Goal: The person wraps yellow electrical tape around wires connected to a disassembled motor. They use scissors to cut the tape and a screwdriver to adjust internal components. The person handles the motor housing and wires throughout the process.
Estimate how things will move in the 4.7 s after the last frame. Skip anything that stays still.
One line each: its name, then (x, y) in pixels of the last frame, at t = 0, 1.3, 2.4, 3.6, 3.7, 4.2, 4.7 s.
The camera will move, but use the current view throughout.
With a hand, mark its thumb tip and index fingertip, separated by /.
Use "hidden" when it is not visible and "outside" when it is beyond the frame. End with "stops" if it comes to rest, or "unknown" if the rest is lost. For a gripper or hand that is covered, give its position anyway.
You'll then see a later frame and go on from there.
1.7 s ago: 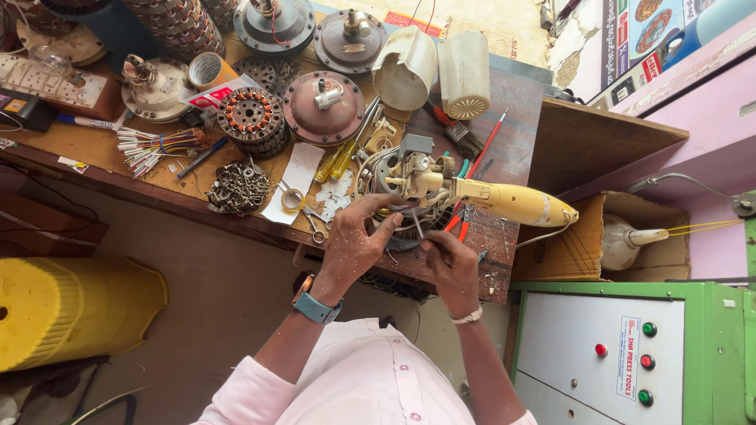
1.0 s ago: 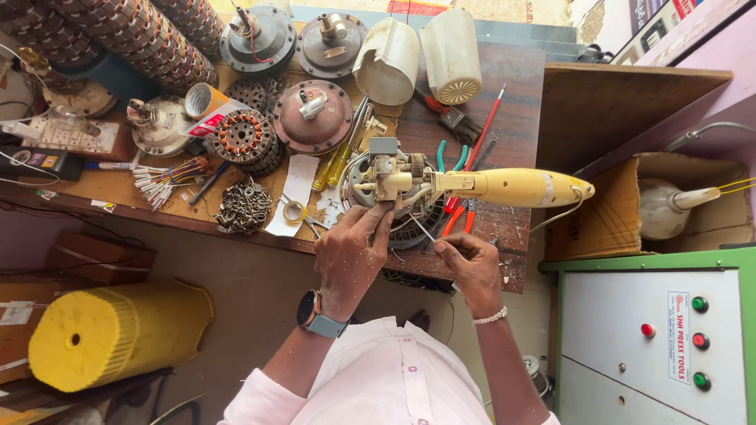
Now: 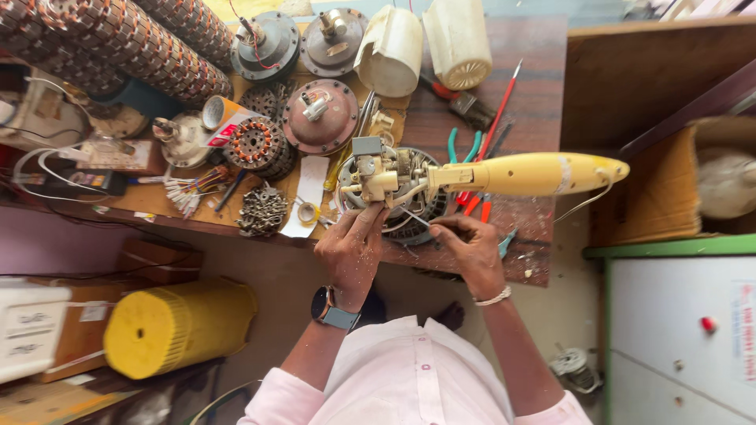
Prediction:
fan motor with yellow arm: (411, 182) (414, 172) (420, 175) (431, 183) (432, 183) (427, 180) (418, 165)
thin grey sleeved motor wire: (416, 217) (415, 204) (414, 206) (431, 199) (429, 199) (406, 199) (381, 188)
left hand: (382, 212)/(377, 201) (393, 207)/(384, 192) (395, 226)/(389, 193) (382, 219)/(386, 209) (379, 218)/(386, 208) (348, 222)/(349, 210) (376, 243)/(378, 218)
right hand: (433, 230)/(432, 224) (435, 209)/(434, 215) (429, 210)/(426, 215) (447, 197)/(458, 190) (444, 197)/(454, 190) (428, 192)/(434, 183) (396, 177)/(391, 168)

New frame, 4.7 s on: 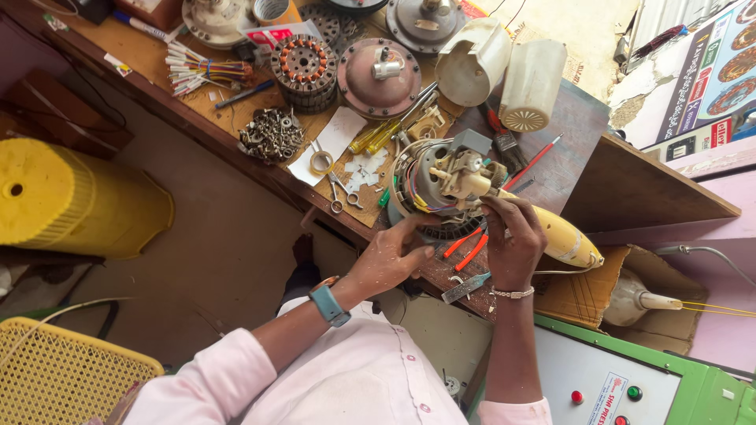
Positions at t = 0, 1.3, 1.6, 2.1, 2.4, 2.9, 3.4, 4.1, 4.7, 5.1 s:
fan motor with yellow arm: (467, 189) (470, 181) (473, 178) (467, 181) (471, 180) (471, 180) (471, 180) (483, 182) (484, 186) (489, 185)
thin grey sleeved motor wire: (463, 207) (457, 197) (452, 193) (453, 198) (462, 210) (481, 219) (484, 214) (513, 223) (519, 229) (519, 224)
left hand: (427, 253)/(433, 227) (428, 197)/(425, 184) (427, 197)/(432, 180) (427, 198)/(425, 189) (448, 215)/(448, 207) (479, 232)/(478, 228) (547, 228)/(565, 211) (522, 213)/(541, 221) (535, 229)/(537, 234) (530, 228)/(553, 231)
right hand: (483, 205)/(488, 196) (476, 202)/(473, 189) (475, 200)/(475, 189) (469, 199)/(478, 190) (473, 235)/(482, 217) (480, 227)/(492, 220) (488, 221)/(492, 220) (509, 230)/(505, 221) (506, 235)/(511, 229) (497, 233)/(498, 224)

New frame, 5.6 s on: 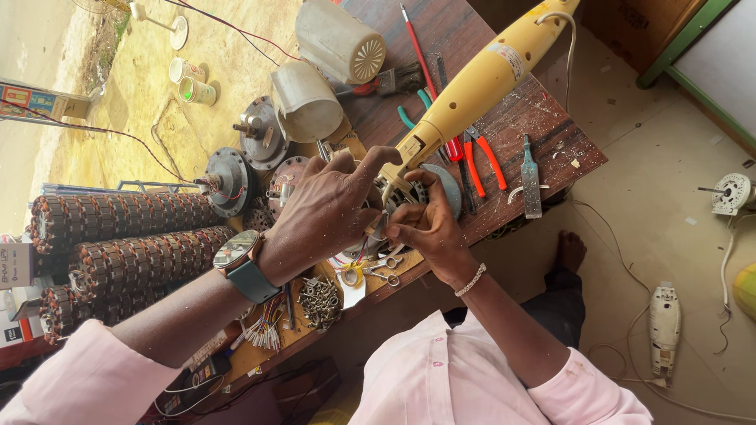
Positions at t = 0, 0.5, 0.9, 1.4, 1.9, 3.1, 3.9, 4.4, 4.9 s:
fan motor with yellow arm: (399, 165) (409, 166) (408, 165) (415, 166) (421, 165) (426, 168) (438, 168) (438, 157) (438, 153)
thin grey sleeved motor wire: (384, 217) (383, 220) (382, 218) (380, 218) (384, 222) (386, 237) (400, 238) (392, 247) (387, 224)
left hand: (380, 220)/(394, 158) (377, 217)/(397, 134) (382, 222)/(392, 128) (378, 220)/(395, 139) (372, 217)/(404, 153) (389, 231)/(395, 199) (386, 239)/(401, 180) (369, 239)/(388, 204) (385, 235)/(382, 207)
right hand: (392, 228)/(408, 179) (392, 225)/(415, 195) (393, 222)/(417, 206) (396, 221)/(393, 206) (403, 208)/(404, 210) (399, 237)/(404, 218) (426, 221)/(422, 218) (445, 231)/(441, 225) (408, 221)/(416, 235)

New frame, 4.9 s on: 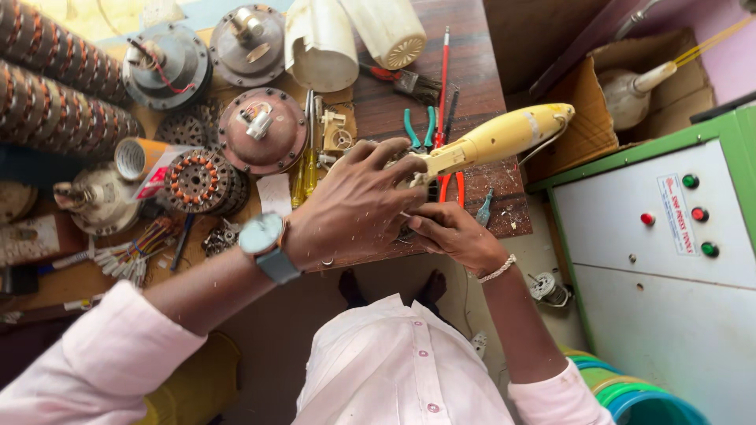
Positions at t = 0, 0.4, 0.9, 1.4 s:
fan motor with yellow arm: (423, 169) (398, 174) (400, 182) (409, 186)
thin grey sleeved motor wire: (406, 215) (417, 215) (431, 214) (431, 214)
left hand: (402, 224)/(416, 197) (420, 230)/(426, 206) (412, 225)/(416, 202) (402, 310)/(408, 295)
right hand: (409, 219)/(405, 234) (413, 216)/(406, 227) (469, 202)/(456, 212) (488, 198)/(497, 187)

